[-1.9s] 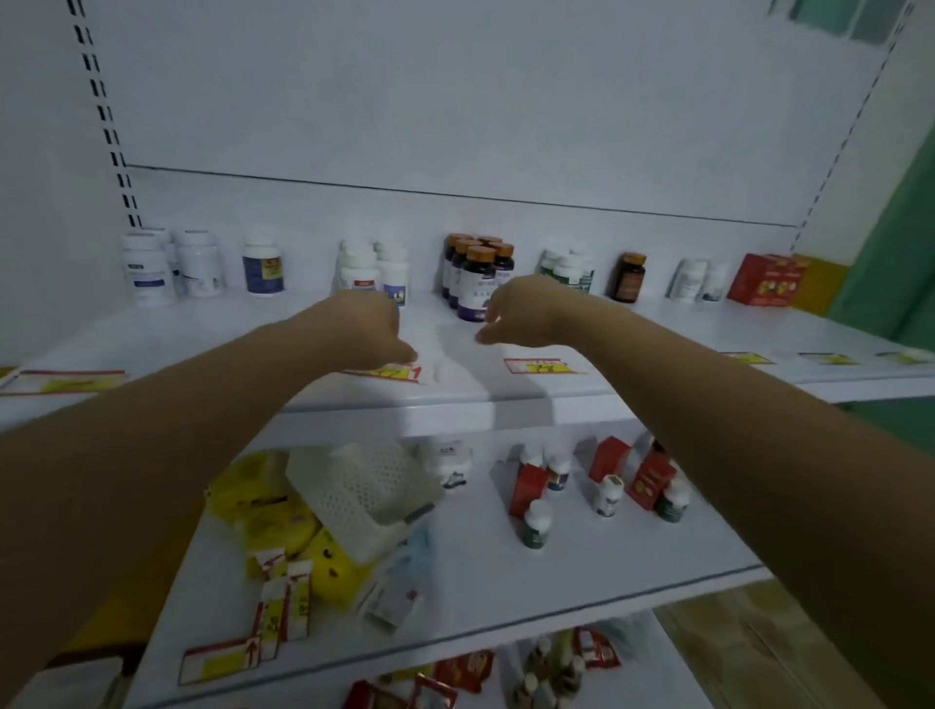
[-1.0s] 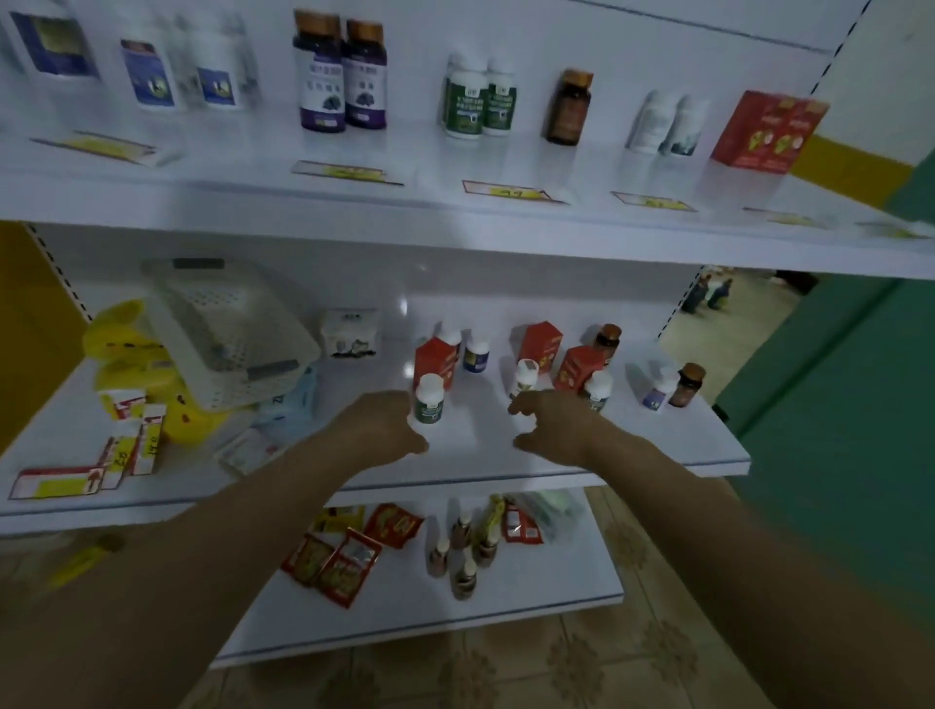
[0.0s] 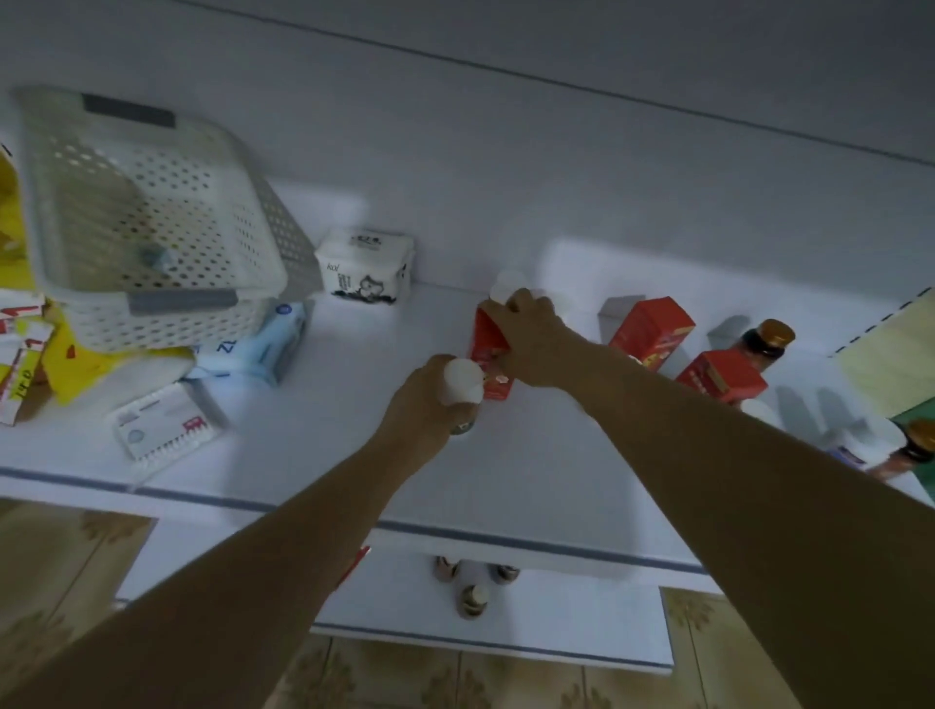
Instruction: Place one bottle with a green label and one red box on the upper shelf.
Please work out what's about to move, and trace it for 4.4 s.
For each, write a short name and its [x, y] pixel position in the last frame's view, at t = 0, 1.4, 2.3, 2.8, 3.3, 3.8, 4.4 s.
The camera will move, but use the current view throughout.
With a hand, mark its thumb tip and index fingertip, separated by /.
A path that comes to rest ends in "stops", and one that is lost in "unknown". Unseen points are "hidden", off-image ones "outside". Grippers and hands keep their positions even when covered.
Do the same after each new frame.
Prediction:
white bottle with green label: [462, 392] hidden hidden outside outside outside hidden
red box with cartoon figure: [491, 355] hidden outside outside outside outside outside

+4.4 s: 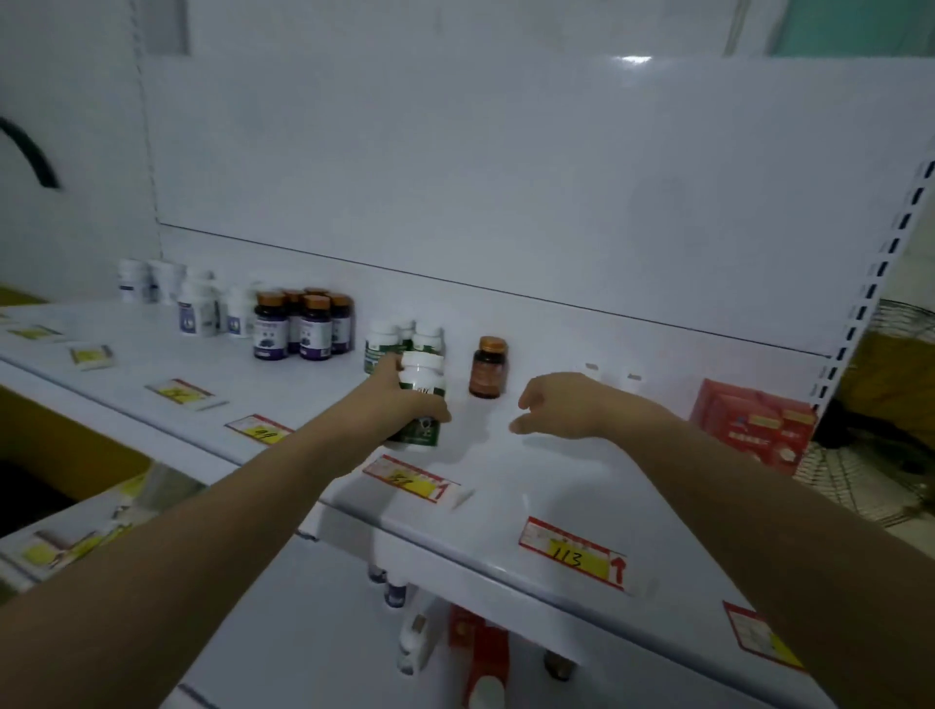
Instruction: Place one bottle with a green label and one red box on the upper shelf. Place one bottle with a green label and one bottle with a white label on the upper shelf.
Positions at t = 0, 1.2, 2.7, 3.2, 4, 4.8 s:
white bottle with green label: [419, 398] [412, 351] stops
white bottle with green label: [486, 693] [486, 693] [486, 693] [486, 693] [486, 693] outside
left hand: [453, 418]/[430, 370] [410, 367]/[400, 342] [303, 413]/[319, 387] outside outside/[462, 686] outside/[464, 702]
right hand: [508, 419]/[520, 401] [435, 385]/[466, 387] [345, 449]/[401, 443] outside outside outside

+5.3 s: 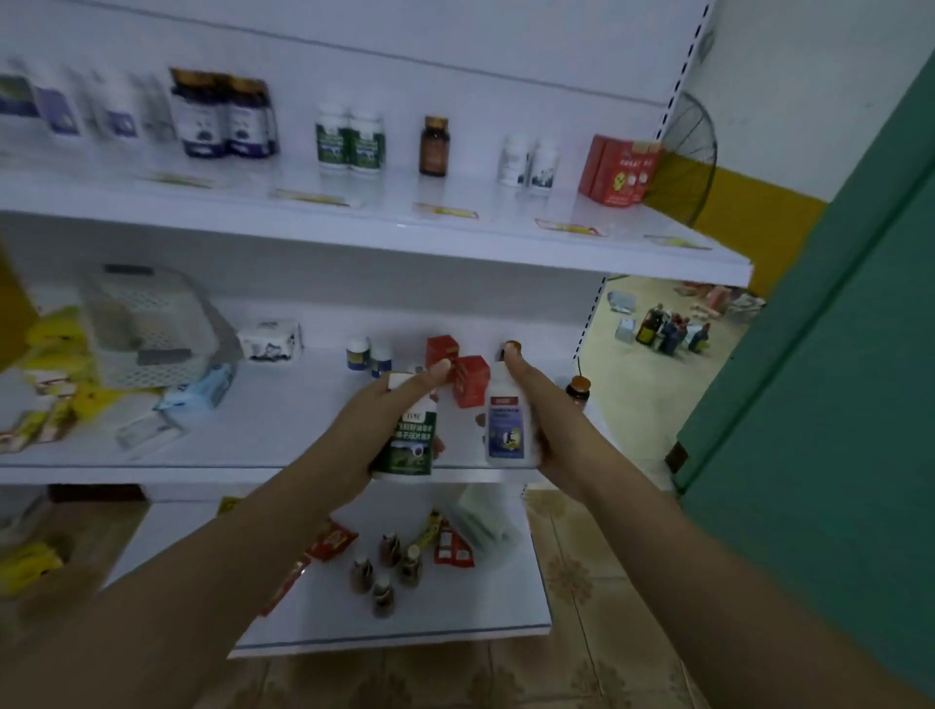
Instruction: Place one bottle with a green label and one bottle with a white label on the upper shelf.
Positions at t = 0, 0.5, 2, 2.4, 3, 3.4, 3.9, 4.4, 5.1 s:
white bottle with green label: [408, 427] [86, 289] outside [126, 88] [253, 93] [298, 122] [321, 129] [311, 122] [311, 122]
white bottle with blue and white label: [508, 420] [413, 258] [329, 122] [361, 113] [348, 65] [379, 99] [401, 115] [322, 80] [41, 58]
left hand: [451, 368]/[439, 393] outside/[185, 188] outside/[125, 65] [219, 59]/[213, 61] [278, 81]/[275, 57] [319, 119]/[302, 94] [338, 136]/[312, 112] [253, 136]/[230, 141] outside
right hand: [502, 353]/[472, 366] [390, 42]/[332, 174] outside/[227, 49] outside/[301, 63] outside/[329, 22] [352, 27]/[369, 70] [378, 52]/[388, 80] [288, 16]/[293, 45] outside/[23, 15]

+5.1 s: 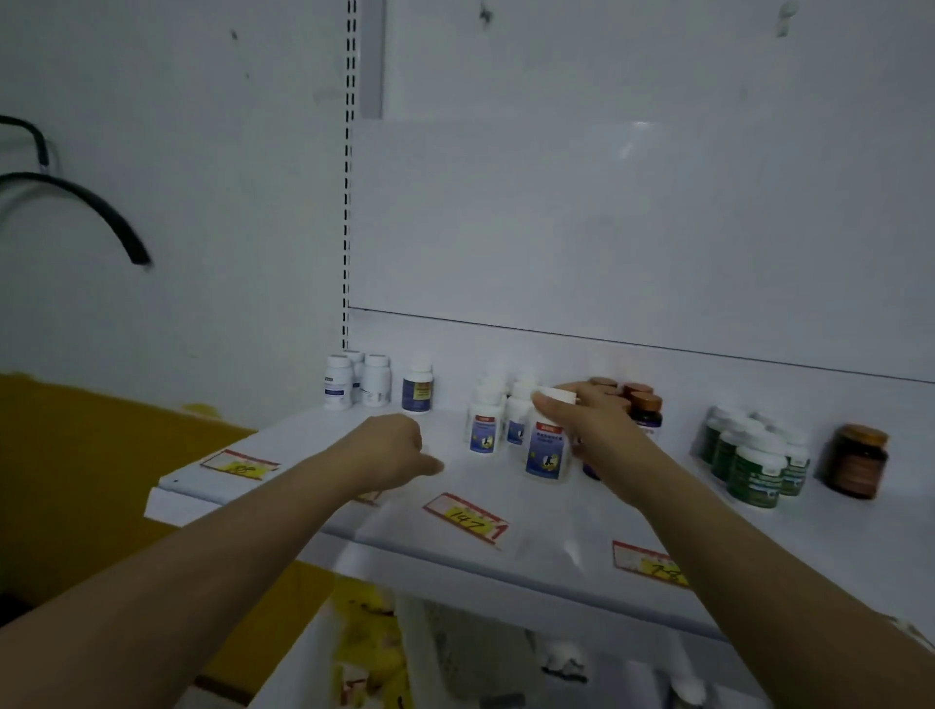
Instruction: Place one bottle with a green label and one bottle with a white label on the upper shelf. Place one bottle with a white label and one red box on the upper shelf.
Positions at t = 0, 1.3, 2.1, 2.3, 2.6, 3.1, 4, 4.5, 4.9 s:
white bottle with blue and white label: [548, 436] [516, 423] [508, 426] stops
left hand: [445, 458]/[418, 453] [415, 437]/[403, 425] outside/[649, 632] outside outside outside outside outside unknown
right hand: [535, 396]/[539, 397] [505, 408]/[545, 392] outside outside outside outside outside outside unknown

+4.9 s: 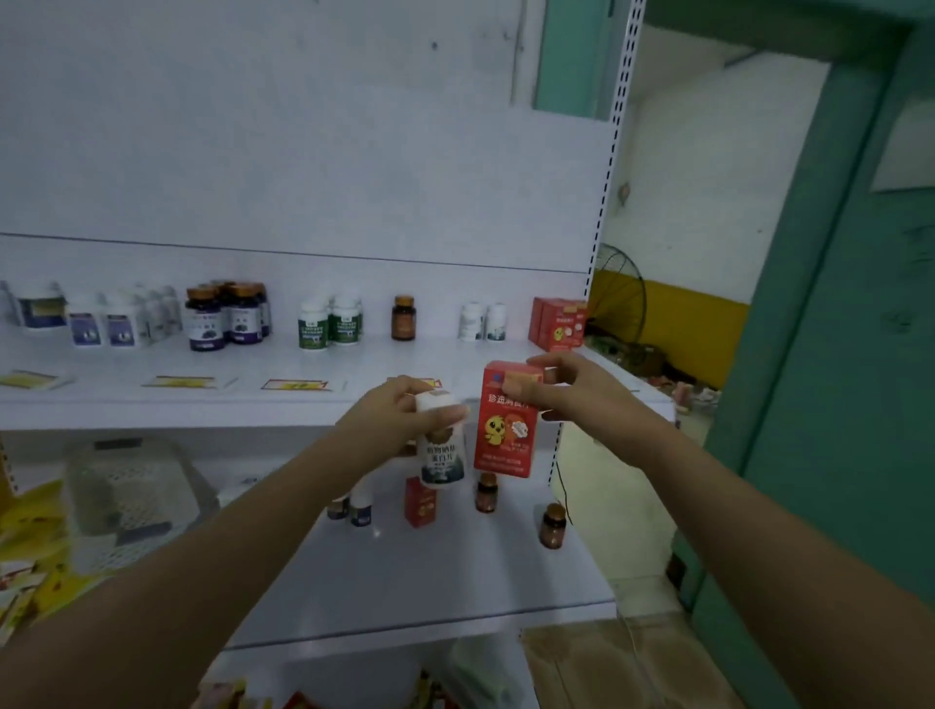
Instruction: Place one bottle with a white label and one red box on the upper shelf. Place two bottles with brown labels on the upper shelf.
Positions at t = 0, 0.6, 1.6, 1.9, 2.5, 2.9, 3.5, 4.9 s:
small white bottle with white label: [440, 440] [512, 342] [498, 323] [483, 321] stops
red box with cartoon figure: [507, 420] [606, 339] [589, 321] stops
left hand: [465, 408]/[448, 397] [532, 319]/[522, 311] [510, 316]/[501, 307] [493, 312]/[478, 305] [490, 334]/[470, 324] [521, 350]/[500, 346] [602, 486]/[580, 487] [505, 492]/[497, 486]
right hand: [505, 384]/[522, 363] [607, 311]/[608, 303] [591, 319]/[590, 301] [591, 331]/[591, 299] [592, 328]/[606, 297] [607, 352]/[602, 344] [650, 455]/[631, 442] [548, 525]/[546, 504]

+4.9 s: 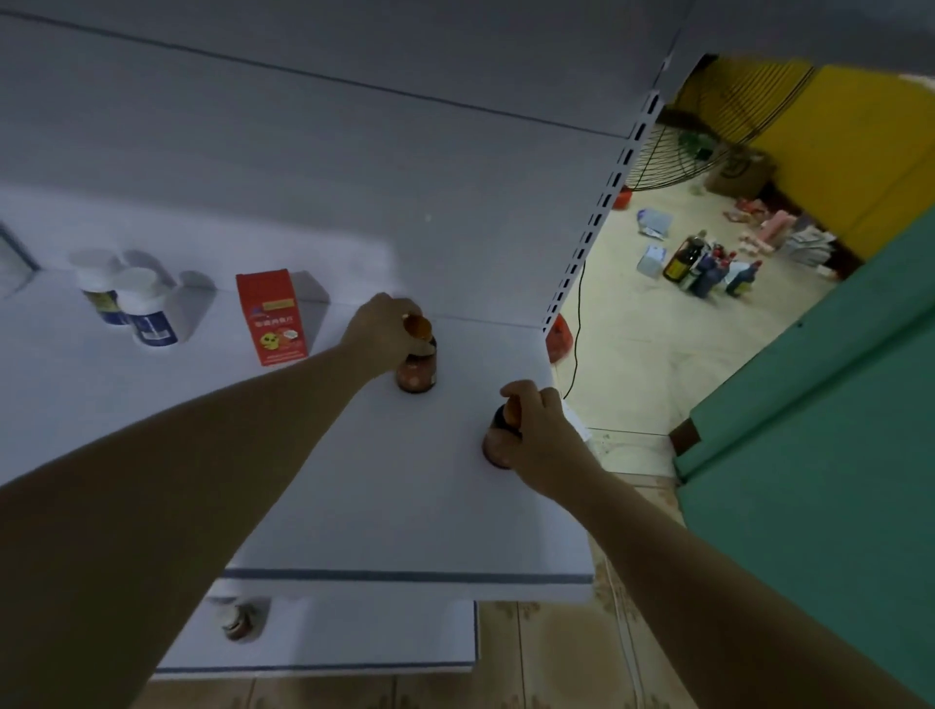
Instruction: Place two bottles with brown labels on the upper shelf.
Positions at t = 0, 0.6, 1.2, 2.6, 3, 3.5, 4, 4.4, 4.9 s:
brown bottle with orange cap: [416, 355] [187, 456] hidden outside outside outside outside outside hidden
brown bottle with orange cap: [504, 434] [472, 565] hidden outside outside outside outside outside hidden
left hand: [428, 343]/[421, 327] [335, 290]/[277, 293] unknown
right hand: [495, 426]/[506, 382] [432, 411]/[461, 384] unknown

